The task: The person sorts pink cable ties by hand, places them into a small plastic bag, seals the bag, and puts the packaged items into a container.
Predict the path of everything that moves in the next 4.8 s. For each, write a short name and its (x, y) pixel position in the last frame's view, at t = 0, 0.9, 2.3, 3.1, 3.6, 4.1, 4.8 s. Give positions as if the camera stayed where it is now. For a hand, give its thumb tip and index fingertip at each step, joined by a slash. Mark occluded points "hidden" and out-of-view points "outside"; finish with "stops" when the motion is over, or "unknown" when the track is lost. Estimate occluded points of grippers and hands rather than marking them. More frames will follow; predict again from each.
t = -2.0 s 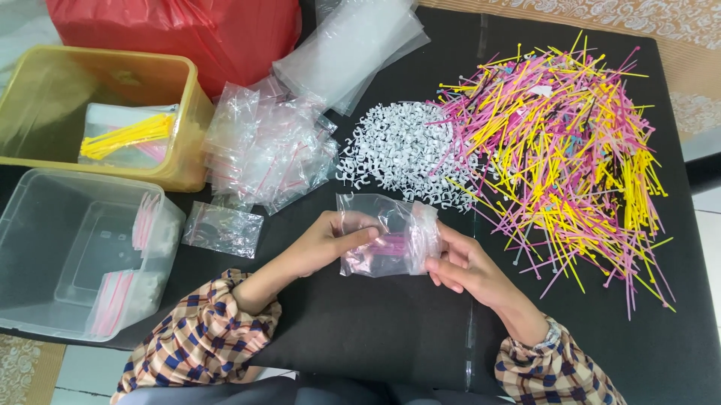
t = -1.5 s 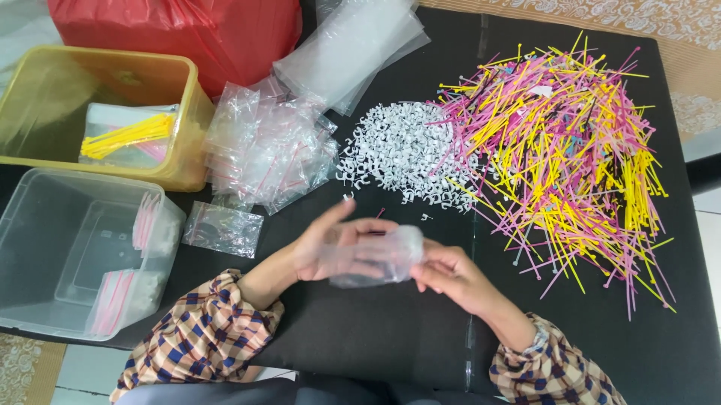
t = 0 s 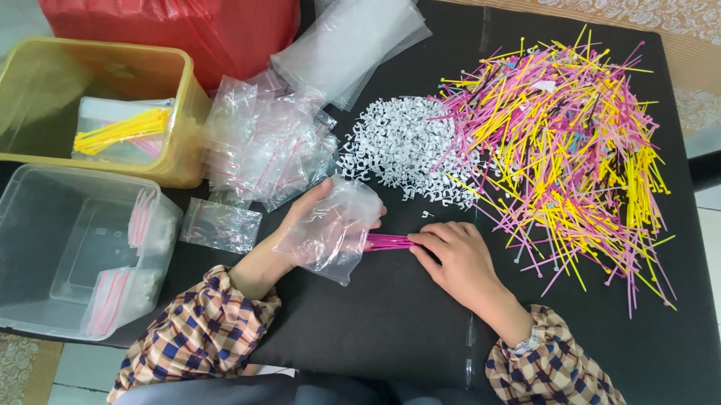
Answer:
small clear plastic bag: (331, 228) (329, 227) (341, 249) (339, 263) (349, 276) (352, 272) (351, 251)
bunch of pink cable ties: (385, 242) (387, 241) (420, 218) (418, 239) (399, 222) (403, 248) (426, 212)
left hand: (330, 175)/(366, 196) (323, 172)/(365, 195) (348, 206)/(385, 227) (349, 239)/(382, 251) (346, 267)/(388, 260) (349, 275)/(386, 253) (345, 229)/(383, 224)
right hand: (411, 246)/(411, 238) (419, 237)/(418, 234) (461, 223)/(457, 215) (455, 246)/(449, 241) (430, 247)/(432, 240) (418, 266)/(417, 261) (459, 229)/(450, 222)

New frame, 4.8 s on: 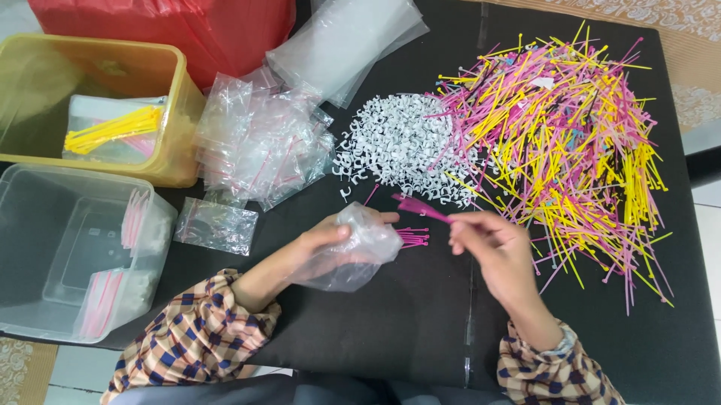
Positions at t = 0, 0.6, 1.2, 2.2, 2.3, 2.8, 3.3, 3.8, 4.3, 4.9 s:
small clear plastic bag: (349, 249) (353, 293) (344, 284) (347, 291) (342, 285) (337, 281) (337, 275) (361, 272) (338, 223) (343, 222)
bunch of pink cable ties: (424, 209) (409, 275) (405, 271) (405, 262) (403, 259) (398, 258) (386, 276) (382, 277) (351, 245) (355, 241)
bunch of pink cable ties: hidden (383, 235) (383, 235) (383, 235) (383, 235) (383, 235) (383, 235) (383, 235) (383, 235) (409, 217)
left hand: (343, 227)/(381, 221) (372, 269)/(398, 266) (371, 251)/(389, 267) (362, 273)/(406, 273) (366, 256)/(403, 269) (361, 254)/(398, 270) (354, 249)/(399, 245) (367, 248)/(383, 251) (325, 178)/(351, 190) (329, 173)/(345, 196)
right hand: (457, 226)/(448, 219) (427, 278)/(415, 274) (426, 268)/(414, 266) (424, 259)/(420, 254) (425, 255)/(420, 252) (419, 255)/(414, 257) (415, 269)/(404, 270) (432, 261)/(424, 228) (419, 241)/(418, 217) (449, 232)/(445, 228)

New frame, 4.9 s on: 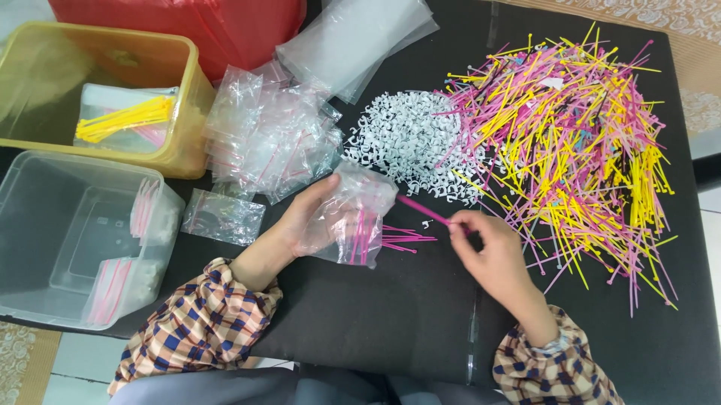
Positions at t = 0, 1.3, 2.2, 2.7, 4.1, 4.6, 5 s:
small clear plastic bag: (350, 215) (363, 263) (375, 282) (347, 225) (336, 225) (340, 246) (345, 267)
bunch of pink cable ties: (362, 234) (359, 283) hidden hidden hidden hidden hidden
bunch of pink cable ties: (422, 209) (431, 252) (439, 261) hidden hidden hidden hidden
bunch of pink cable ties: hidden hidden hidden (408, 235) (413, 220) (418, 242) (424, 252)
left hand: (338, 164)/(352, 189) (379, 236)/(382, 246) (390, 254)/(398, 258) (348, 175)/(377, 189) (333, 177)/(352, 194) (350, 213)/(366, 222) (373, 244)/(391, 248)
right hand: (456, 228)/(452, 224) (449, 253)/(441, 250) (447, 266)/(445, 253) (477, 217)/(470, 210) (445, 236)/(444, 236) (453, 242)/(449, 243) (462, 249)/(456, 248)

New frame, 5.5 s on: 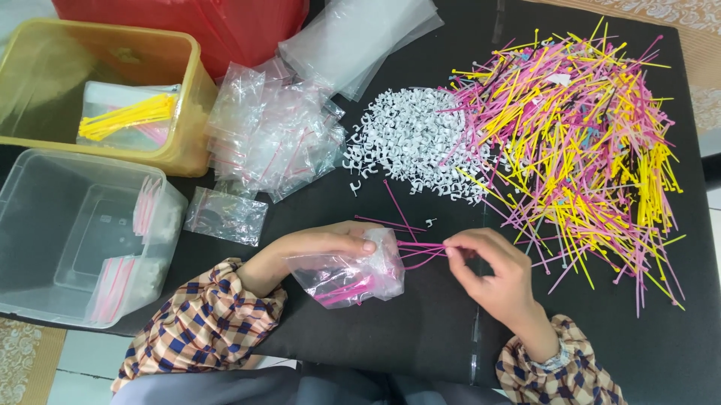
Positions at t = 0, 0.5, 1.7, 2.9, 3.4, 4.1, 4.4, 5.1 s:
small clear plastic bag: (350, 270) (354, 269) (334, 226) (327, 212) (327, 212) (354, 261) (355, 269) (363, 272)
bunch of pink cable ties: (419, 251) (412, 271) hidden hidden hidden hidden hidden hidden
bunch of pink cable ties: hidden hidden (404, 253) (399, 251) (396, 244) (409, 257) (416, 255) (406, 279)
left hand: (376, 248)/(392, 251) (377, 238)/(396, 245) (312, 203)/(365, 191) (321, 156)/(351, 170) (323, 155)/(348, 172) (377, 239)/(400, 236) (375, 248)/(403, 249) (379, 251)/(402, 253)
right hand: (451, 247)/(448, 243) (445, 267)/(435, 270) (437, 276)/(444, 279) (418, 261)/(416, 238) (425, 255)/(428, 254) (434, 254)/(425, 252) (445, 258)/(441, 250) (436, 271)/(425, 269)

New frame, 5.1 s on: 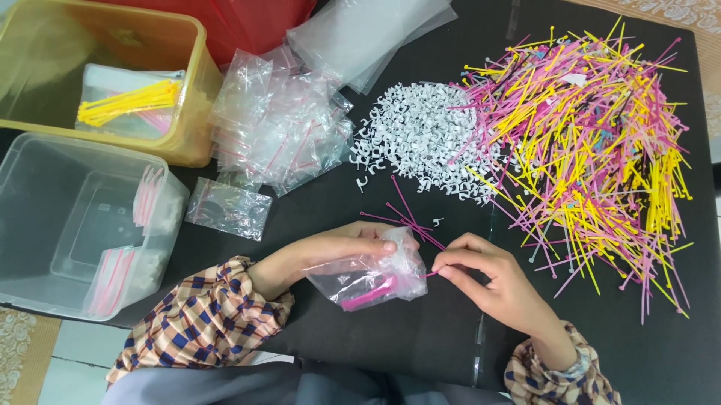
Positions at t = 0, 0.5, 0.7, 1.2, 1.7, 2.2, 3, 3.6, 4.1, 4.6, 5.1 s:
small clear plastic bag: (372, 271) (371, 267) (372, 265) (337, 209) (349, 228) (354, 268) (358, 267) (342, 226) (339, 216) (347, 233) (353, 253)
bunch of pink cable ties: (415, 279) (401, 266) hidden hidden hidden hidden hidden hidden hidden hidden hidden
bunch of pink cable ties: (412, 225) (412, 225) (412, 225) (413, 225) (439, 220) (430, 258) (434, 271) (376, 210) (366, 195) (381, 227) hidden
bunch of pink cable ties: hidden hidden hidden hidden (413, 228) (413, 228) (413, 228) (413, 228) (397, 240) (438, 235) (425, 260)
left hand: (390, 251)/(412, 254) (384, 245)/(410, 244) (386, 240)/(396, 247) (331, 159)/(371, 164) (355, 193)/(393, 199) (380, 256)/(402, 245) (390, 258)/(406, 247) (345, 179)/(386, 189) (340, 159)/(363, 182) (357, 201)/(389, 201) (376, 244)/(400, 229)
right hand: (445, 273)/(434, 270) (442, 273)/(435, 241) (431, 285)/(412, 249) (436, 251)/(439, 248) (472, 239)/(469, 239) (460, 261)/(458, 261) (455, 279)/(453, 277) (420, 246)/(429, 222) (422, 245)/(426, 245) (472, 246)/(470, 244) (457, 272)/(454, 264)

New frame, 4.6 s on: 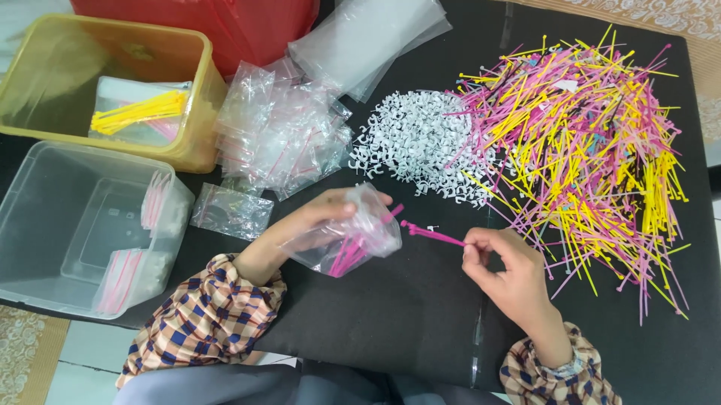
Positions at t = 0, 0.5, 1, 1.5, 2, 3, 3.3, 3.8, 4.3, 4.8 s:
small clear plastic bag: (346, 233) (352, 253) (359, 274) (363, 274) (372, 276) (426, 220) (411, 232) (410, 231) (407, 235) (406, 236)
bunch of pink cable ties: (434, 234) (421, 258) (389, 277) (383, 280) (389, 277) hidden hidden hidden hidden hidden
left hand: (354, 201)/(387, 202) (374, 243)/(398, 230) (388, 260)/(407, 256) (389, 254)/(408, 257) (394, 244)/(414, 250) (352, 196)/(413, 209) (394, 226)/(413, 217) (401, 235)/(414, 214) (402, 243)/(412, 222) (406, 255)/(415, 234)
right hand: (469, 245)/(466, 243) (455, 271)/(451, 263) (416, 285)/(411, 279) (416, 288)/(413, 280) (423, 275)/(419, 262) (458, 239)/(464, 238) (441, 248)/(459, 214) (444, 249)/(462, 212) (439, 252)/(441, 234) (438, 253)/(446, 236)

